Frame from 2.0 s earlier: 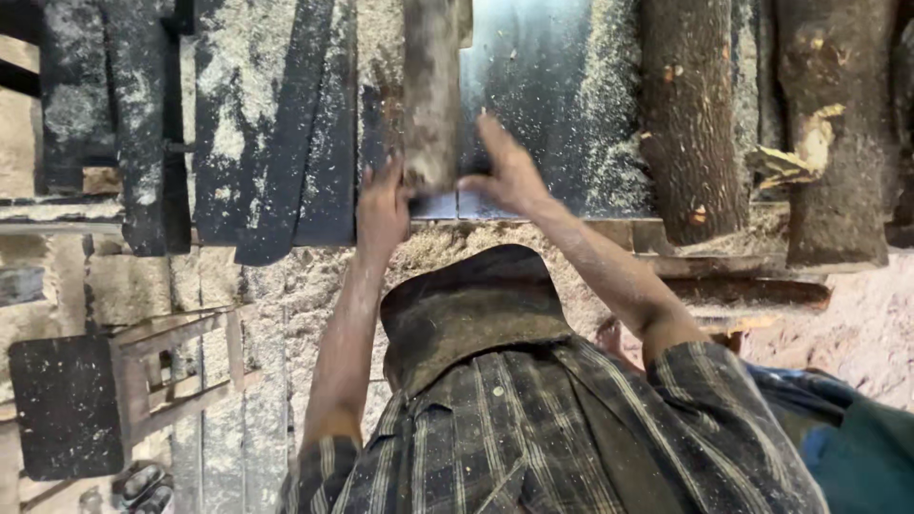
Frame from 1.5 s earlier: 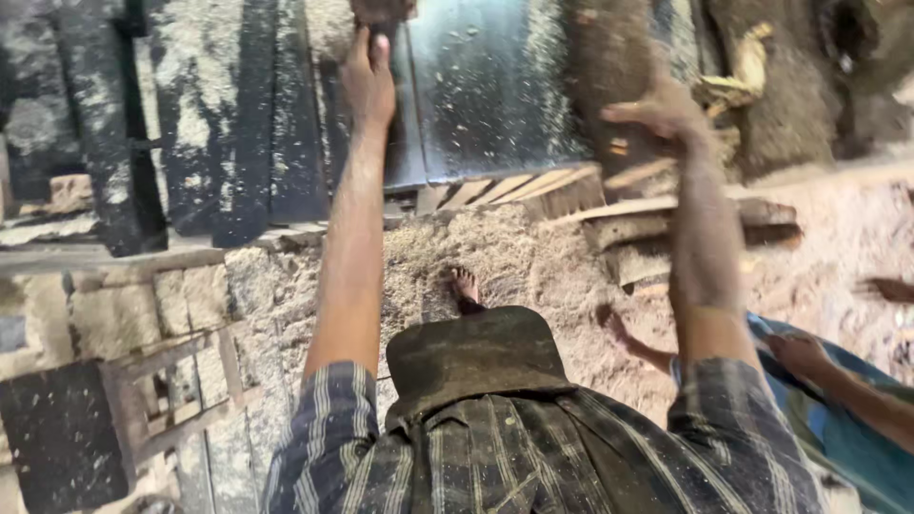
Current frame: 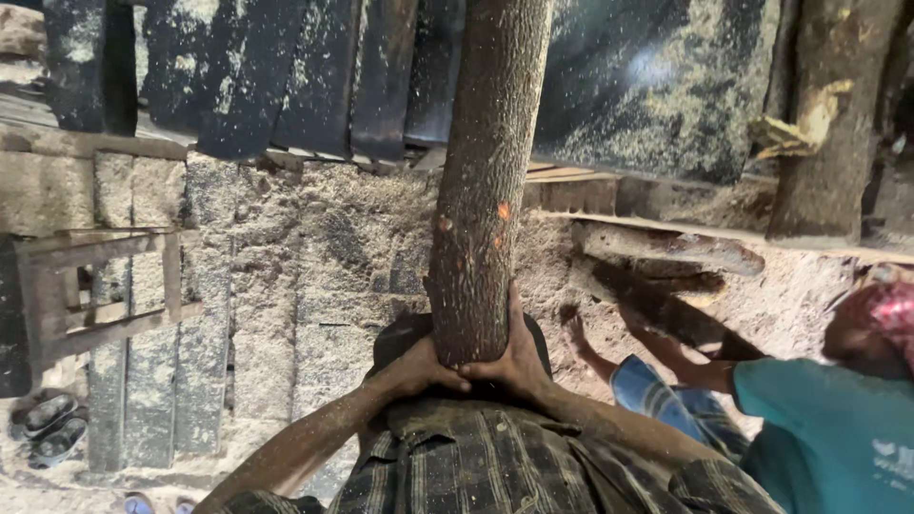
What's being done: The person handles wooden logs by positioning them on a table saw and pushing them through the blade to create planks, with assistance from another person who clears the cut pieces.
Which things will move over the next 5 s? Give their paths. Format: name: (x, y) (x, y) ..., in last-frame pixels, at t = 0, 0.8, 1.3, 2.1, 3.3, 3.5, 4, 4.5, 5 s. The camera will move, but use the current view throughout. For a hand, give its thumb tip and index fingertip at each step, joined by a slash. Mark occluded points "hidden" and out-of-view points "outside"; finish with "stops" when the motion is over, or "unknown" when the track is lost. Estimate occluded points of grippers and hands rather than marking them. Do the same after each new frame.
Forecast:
rough dark-barked log: (490, 178) (506, 27) outside outside hidden hidden (612, 60) (475, 208) (487, 167)
left hand: (466, 389)/(473, 331) (486, 237)/(480, 203) (481, 121)/(468, 108) (483, 54)/(470, 46) outside (377, 17)/outside (463, 138)/(452, 110) (451, 319)/(446, 296) (453, 286)/(446, 256)
right hand: (466, 373)/(520, 281) (484, 221)/(540, 135) (483, 101)/(540, 8) outside (493, 67)/(481, 55) (482, 190)/(460, 161) (571, 105)/(648, 17) (450, 372)/(511, 295) (455, 332)/(515, 260)

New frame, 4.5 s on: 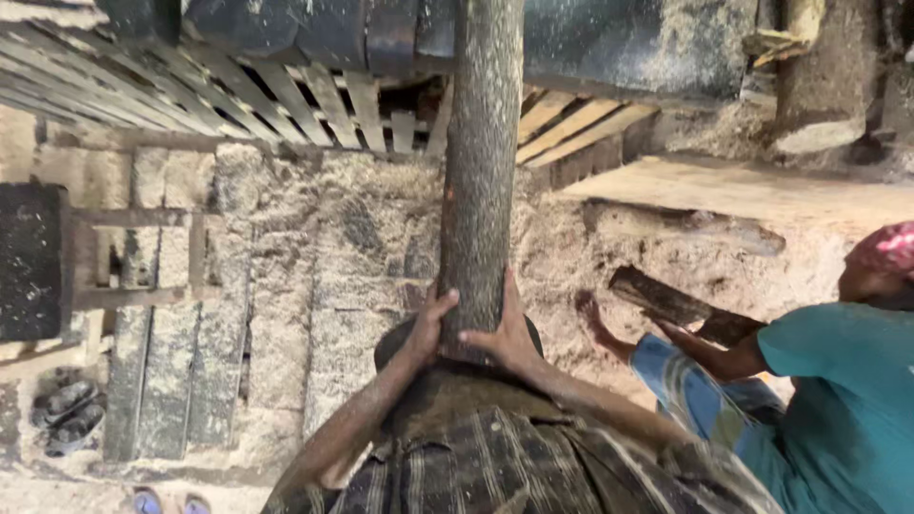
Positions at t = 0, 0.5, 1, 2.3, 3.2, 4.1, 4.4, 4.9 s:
rough dark-barked log: (481, 178) (493, 138) (506, 70) outside outside (453, 132) (452, 70) outside
left hand: (458, 289)/(452, 270) (460, 255)/(453, 230) (484, 198)/(456, 161) outside (460, 230)/(439, 184) (408, 293)/(405, 260) (433, 271)/(398, 215) (438, 139)/(407, 91)
right hand: (457, 338)/(515, 266) (462, 299)/(519, 232) (475, 234)/(525, 170) outside outside (408, 262)/(462, 184) (404, 216)/(461, 140) (468, 194)/(478, 82)

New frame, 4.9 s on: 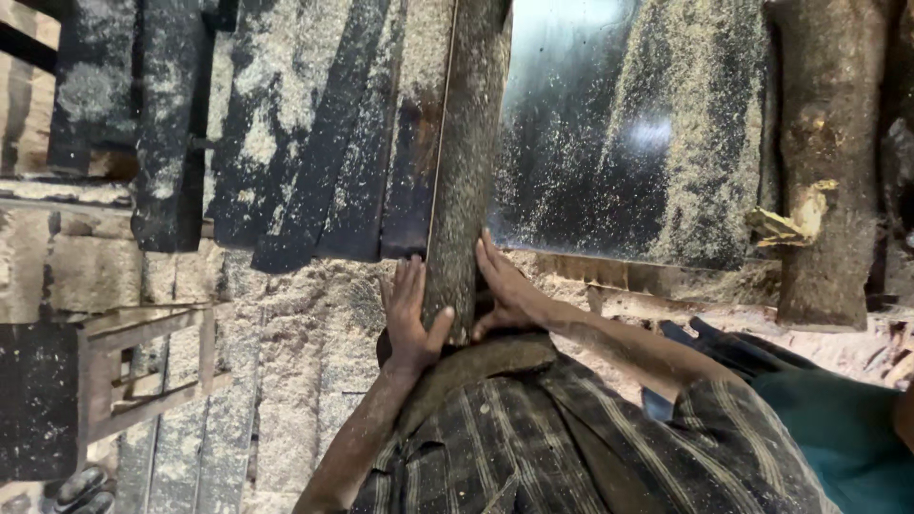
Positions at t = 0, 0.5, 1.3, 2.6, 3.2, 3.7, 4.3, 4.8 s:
rough dark-barked log: (467, 171) (469, 124) (450, 48) hidden hidden hidden hidden hidden
log with splintered yellow branch stub: (825, 160) (825, 160) (793, 197) (531, 294) (490, 368) (493, 370) (497, 304) (510, 219)
left hand: (448, 305)/(417, 258) (452, 180)/(436, 153) (420, 166)/(408, 151) (492, 405)/(507, 383) (480, 513)/(482, 467) (474, 485)/(481, 444) (470, 414)/(476, 397) (468, 338)/(480, 318)
right hand: (478, 338)/(483, 234) (485, 220)/(532, 154) (824, 273)/(839, 286) (503, 404)/(556, 337) (464, 487)/(526, 412) (463, 461)/(526, 390) (462, 399)/(524, 331) (461, 320)/(525, 254)

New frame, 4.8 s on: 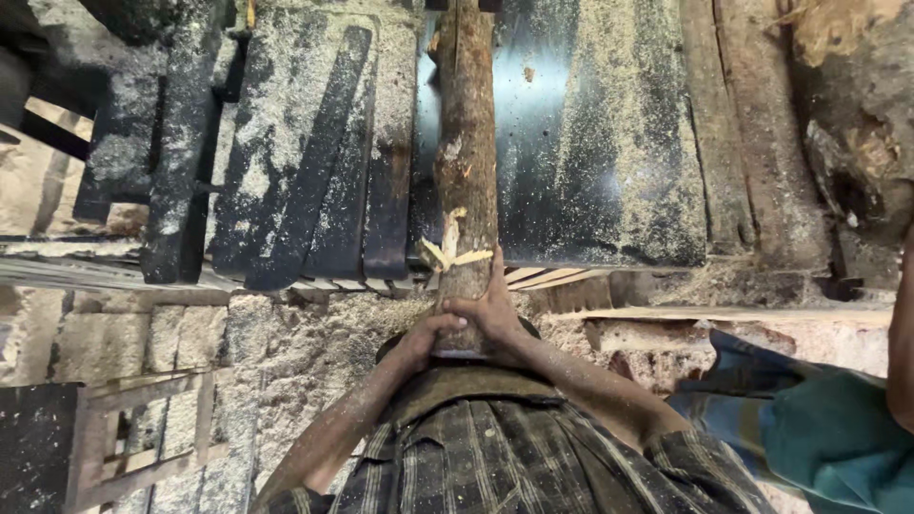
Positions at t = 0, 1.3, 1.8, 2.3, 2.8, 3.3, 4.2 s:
log with splintered yellow branch stub: (467, 178) (492, 83) (527, 31) (624, 75) (624, 75) (569, 311) (487, 401)
left hand: (459, 327)/(470, 312) (451, 231)/(451, 224) (465, 176)/(448, 159) (385, 279)/(361, 252) (387, 262)/(356, 241) (428, 323)/(382, 285) outside
right hand: (450, 307)/(504, 248) (463, 219)/(499, 180) (508, 115)/(514, 101) (523, 133)/(537, 114) (666, 151)/(665, 151) (526, 241)/(586, 192) outside/(521, 445)

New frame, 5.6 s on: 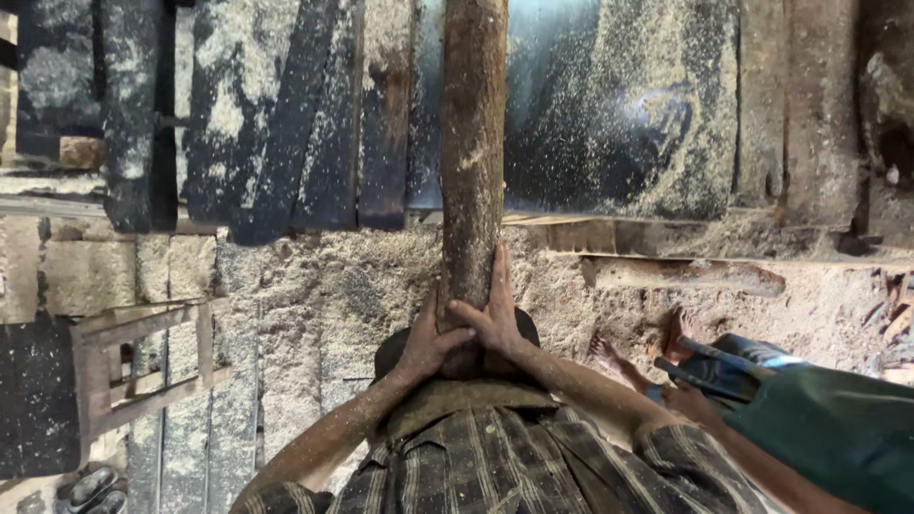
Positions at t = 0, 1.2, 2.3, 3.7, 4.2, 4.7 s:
log with splintered yellow branch stub: (473, 178) outside hidden (435, 289) (437, 289) (398, 206)
left hand: (474, 332)/(456, 286) (429, 28)/(407, 16) (435, 289)/(405, 258) (441, 477)/(413, 406) (439, 461)/(419, 384) (429, 354)/(383, 286)
right hand: (453, 305)/(503, 246) (450, 20)/outside (421, 181)/(408, 168) (404, 386)/(474, 308) (429, 371)/(477, 302) (421, 321)/(452, 244)

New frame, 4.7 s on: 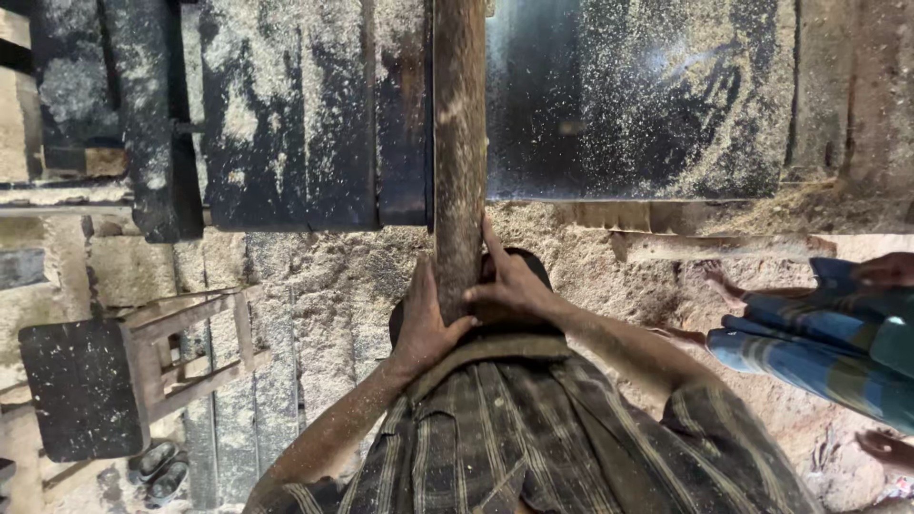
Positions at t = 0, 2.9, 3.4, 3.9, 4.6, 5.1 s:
thick knotty log: hidden (852, 90) (878, 5) outside outside outside
left hand: (475, 321)/(427, 257) (853, 41)/outside outside outside outside unknown

